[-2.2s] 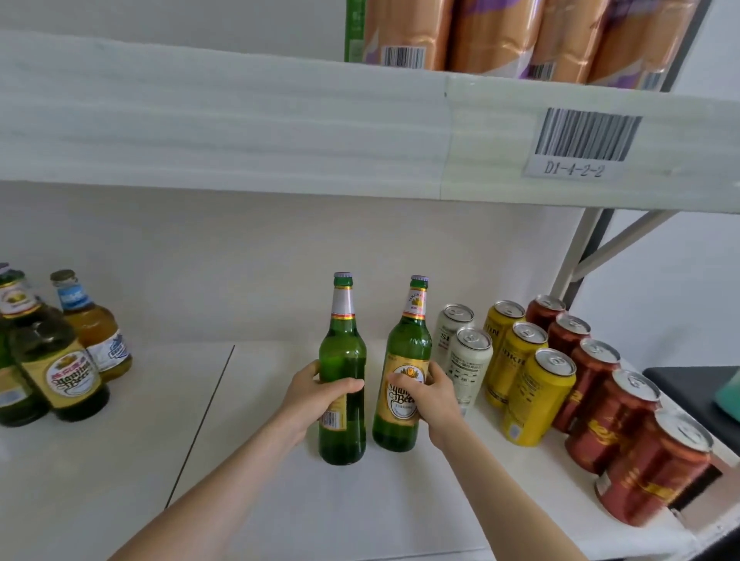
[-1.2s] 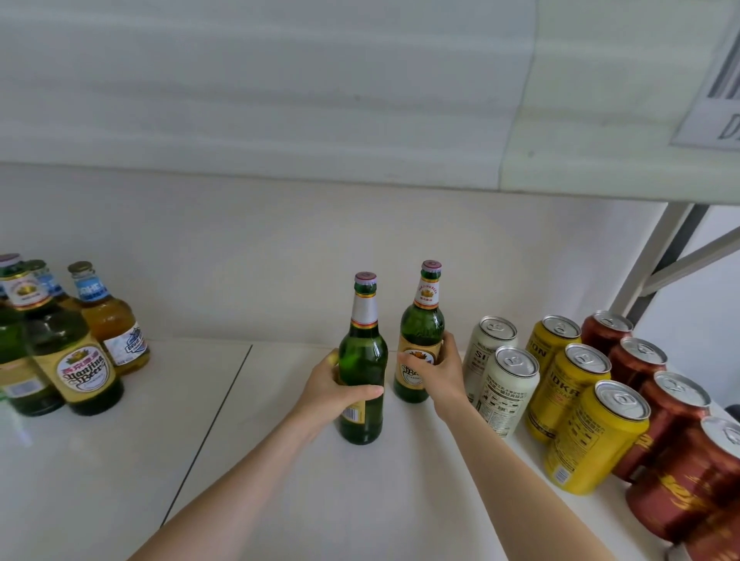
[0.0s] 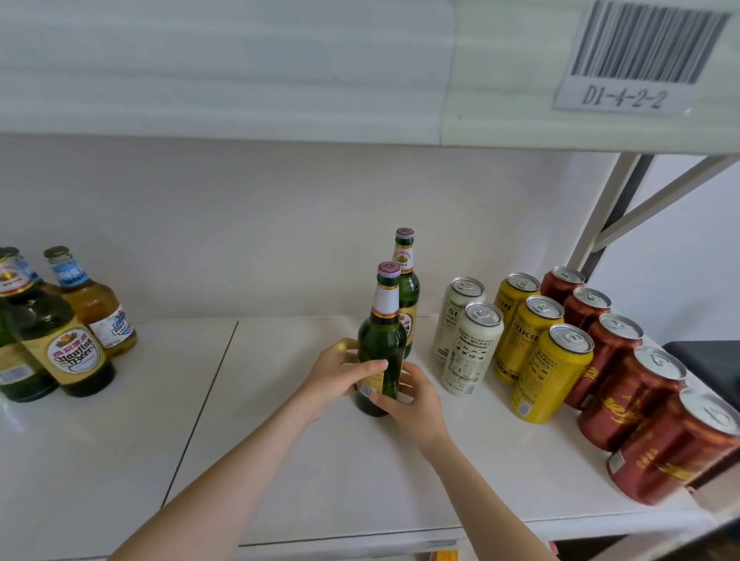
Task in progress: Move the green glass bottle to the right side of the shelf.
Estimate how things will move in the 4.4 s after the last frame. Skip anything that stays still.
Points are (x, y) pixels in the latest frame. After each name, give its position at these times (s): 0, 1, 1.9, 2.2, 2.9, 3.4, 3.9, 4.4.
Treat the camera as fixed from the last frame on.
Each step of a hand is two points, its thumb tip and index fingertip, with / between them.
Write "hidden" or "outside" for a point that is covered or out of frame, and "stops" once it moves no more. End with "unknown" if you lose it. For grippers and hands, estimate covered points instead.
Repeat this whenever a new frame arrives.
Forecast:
green glass beer bottle: (380, 345) (404, 325) (402, 333) stops
left hand: (387, 362)/(373, 348) (413, 341)/(393, 340) (356, 366)/(344, 359) (344, 425)/(334, 386) outside/(256, 520) outside outside outside
right hand: (371, 396)/(389, 364) (396, 373)/(411, 347) (414, 408)/(435, 378) (404, 444)/(430, 399) outside/(384, 519) outside outside outside/(32, 434)

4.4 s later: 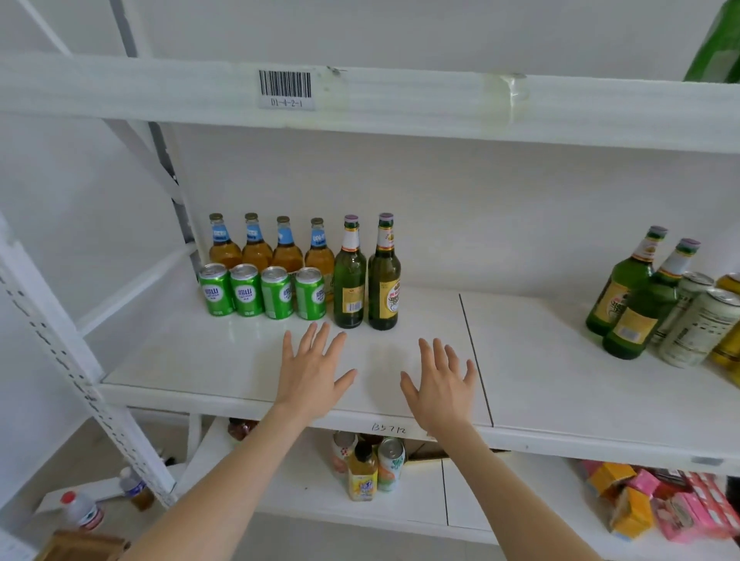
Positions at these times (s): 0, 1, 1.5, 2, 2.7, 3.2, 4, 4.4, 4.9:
green glass beer bottle: (384, 278) (384, 274) (390, 277) (412, 294) (483, 324) (593, 397) outside outside outside
green glass beer bottle: (349, 278) (348, 266) (349, 269) (351, 293) (410, 335) (486, 401) outside outside (720, 365)
left hand: (355, 364)/(341, 328) (362, 276)/(356, 257) (366, 279)/(353, 258) (366, 286)/(354, 277) (419, 320)/(399, 309) (492, 375)/(463, 357) outside outside (703, 357)/(662, 334)
right hand: (404, 368)/(424, 339) (368, 294)/(387, 281) (375, 300)/(387, 284) (403, 304)/(409, 302) (460, 335)/(465, 333) (538, 397)/(544, 390) outside outside (725, 378)/(722, 365)

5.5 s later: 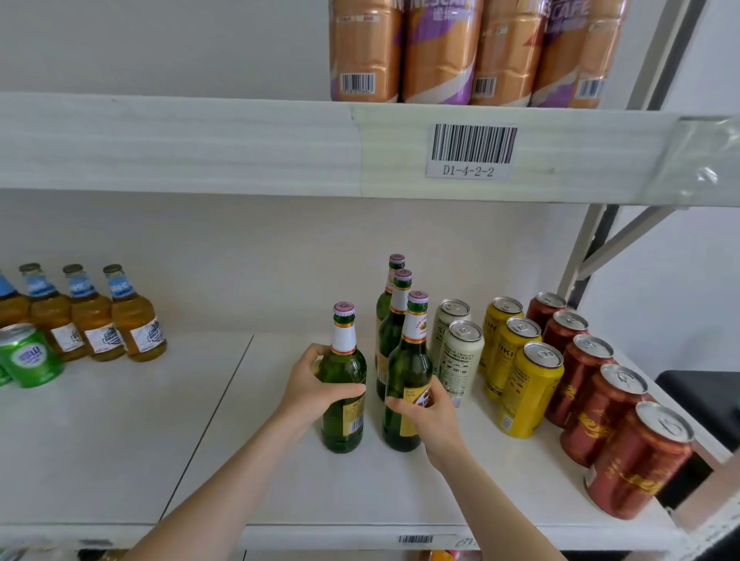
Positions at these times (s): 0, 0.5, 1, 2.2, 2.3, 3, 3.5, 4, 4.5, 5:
green glass beer bottle: (408, 377) (405, 375) (403, 370) (397, 352) stops
green glass beer bottle: (342, 383) (342, 383) (341, 383) (395, 433) (396, 428) (404, 409) (404, 406) (402, 414) stops
left hand: (365, 391)/(342, 358) (362, 394)/(343, 361) (362, 392)/(342, 358) (409, 458)/(381, 424) (410, 453)/(381, 422) (418, 428)/(386, 407) (418, 430)/(387, 407) (381, 435)/(368, 415) (318, 560)/(308, 488) outside
right hand: (385, 403)/(403, 378) (387, 402)/(413, 380) (384, 399)/(413, 377) (385, 499)/(401, 452) (387, 494)/(402, 448) (397, 472)/(412, 427) (398, 470)/(413, 428) (415, 478)/(437, 440) outside/(425, 501) outside

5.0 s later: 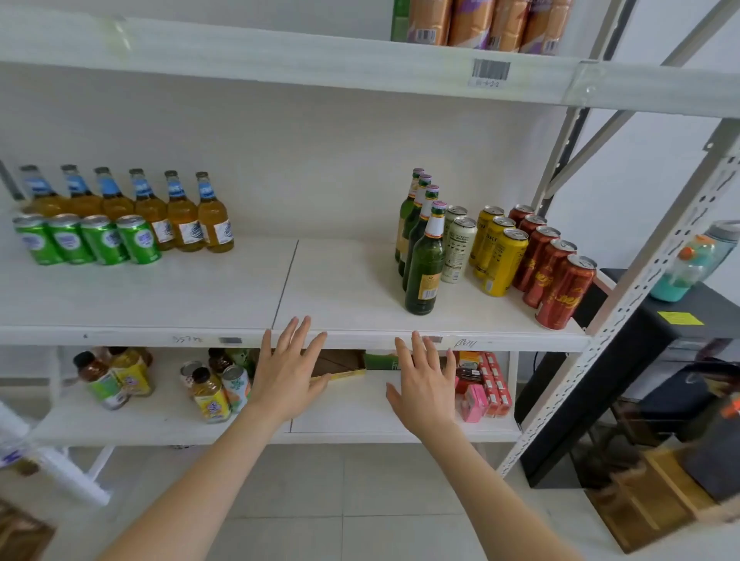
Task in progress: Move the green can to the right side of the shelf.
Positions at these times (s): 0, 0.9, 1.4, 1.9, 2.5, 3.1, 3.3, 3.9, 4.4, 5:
green can: (139, 239) (139, 239) (139, 239) (139, 239) (142, 239) (139, 251) (129, 261) (110, 279) (169, 296) (270, 294)
green can: (104, 239) (104, 239) (104, 239) (104, 239) (111, 242) (92, 251) (77, 260) (60, 282) (114, 303) (221, 292)
left hand: (331, 371)/(322, 330) (112, 342)/(114, 304) (58, 279)/(56, 247) (85, 241)/(85, 213) (114, 242)/(116, 219) (98, 254)/(93, 232) (83, 262)/(82, 239) (64, 284)/(62, 255) (117, 303)/(113, 279) (225, 290)/(225, 269)
right hand: (386, 377)/(400, 333) (172, 340)/(194, 303) (125, 282)/(146, 251) (128, 252)/(153, 225) (128, 249)/(150, 225) (127, 262)/(152, 237) (119, 268)/(145, 248) (103, 288)/(135, 265) (162, 303)/(197, 282) (264, 300)/(291, 281)

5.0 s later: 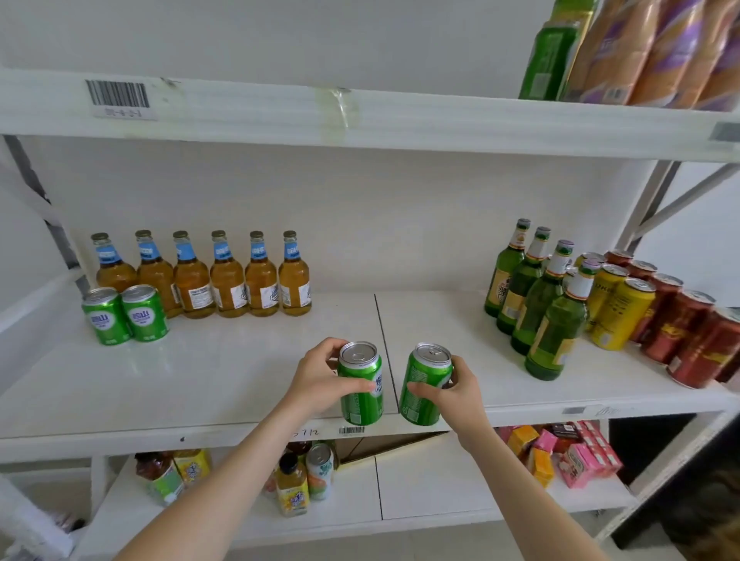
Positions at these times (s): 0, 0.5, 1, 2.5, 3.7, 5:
green can: (425, 384) (484, 339) (483, 319) (465, 300) (463, 293) (463, 293)
green can: (361, 383) (431, 340) (451, 322) (439, 302) (481, 321) (477, 313)
left hand: (375, 384)/(356, 352) (447, 343)/(427, 317) (467, 324)/(445, 303) (447, 308)/(437, 286) (490, 315)/(480, 304) (464, 311)/(451, 306)
right hand: (408, 388)/(430, 361) (469, 341)/(487, 322) (471, 320)/(486, 300) (460, 311)/(479, 295) (476, 340)/(488, 322) (476, 338)/(493, 325)

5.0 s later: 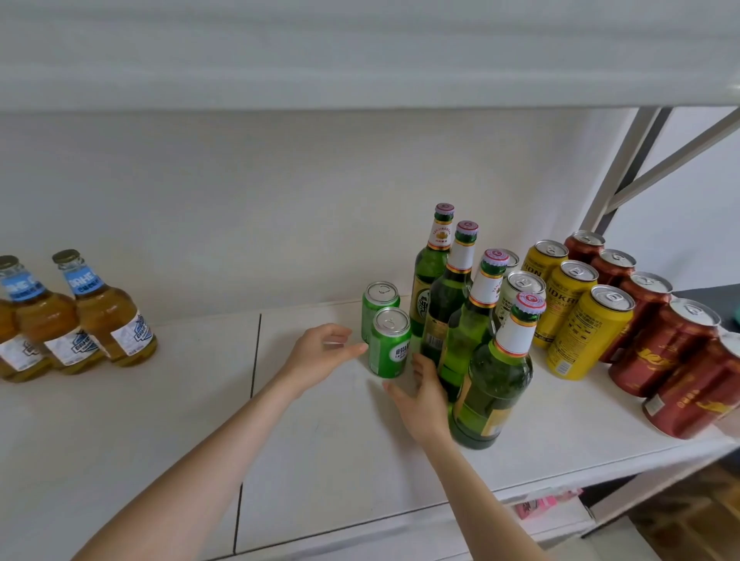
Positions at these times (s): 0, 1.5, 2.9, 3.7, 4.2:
left hand: (364, 345)/(352, 334) outside outside outside outside
right hand: (385, 381)/(413, 354) outside outside outside outside

